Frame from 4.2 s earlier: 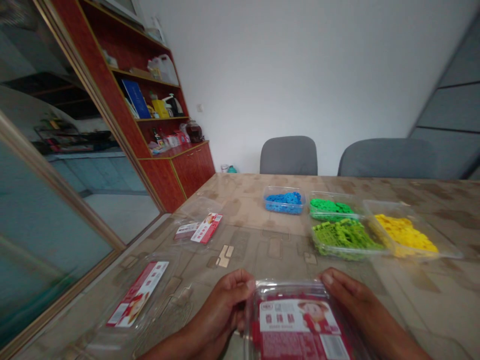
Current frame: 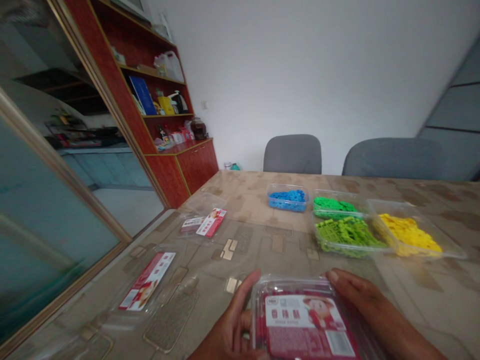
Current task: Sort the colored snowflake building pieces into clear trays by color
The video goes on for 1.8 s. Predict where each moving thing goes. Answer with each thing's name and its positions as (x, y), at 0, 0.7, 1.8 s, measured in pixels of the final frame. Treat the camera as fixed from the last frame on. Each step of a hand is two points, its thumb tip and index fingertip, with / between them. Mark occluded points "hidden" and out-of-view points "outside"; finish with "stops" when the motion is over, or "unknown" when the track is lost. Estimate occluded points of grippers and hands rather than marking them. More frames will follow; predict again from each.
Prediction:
left hand: outside/(255, 276) (269, 277)/(261, 290) (264, 276)/(257, 293)

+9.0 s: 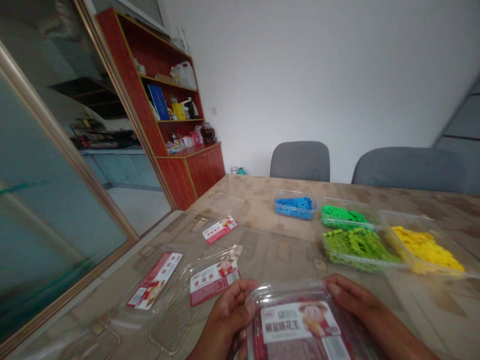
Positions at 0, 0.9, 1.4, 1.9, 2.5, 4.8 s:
clear tray of red pieces: (301, 337) (304, 337) (306, 336) (319, 348) (323, 359) hidden
left hand: (257, 301)/(259, 295) (262, 290)/(252, 306) (276, 353)/(280, 301) outside/(286, 305) (286, 356)/(302, 328) outside
right hand: (326, 282)/(323, 298) (316, 274)/(324, 297) (345, 284)/(329, 301) (348, 316)/(327, 295) (348, 337)/(335, 284) unknown

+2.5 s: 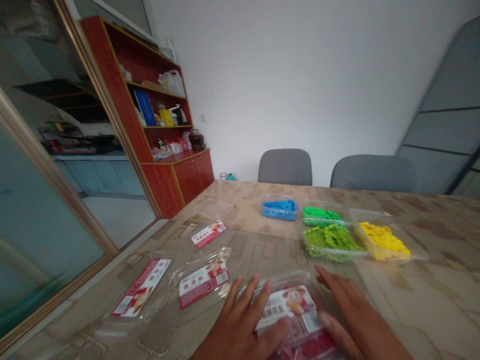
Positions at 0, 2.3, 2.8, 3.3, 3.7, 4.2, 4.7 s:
clear tray of red pieces: (296, 330) hidden hidden (434, 236) hidden hidden hidden
clear tray of lime-green pieces: (333, 241) (333, 241) (333, 241) (327, 242) (323, 242) (315, 263) (305, 291)
left hand: (270, 343)/(284, 316) outside unknown

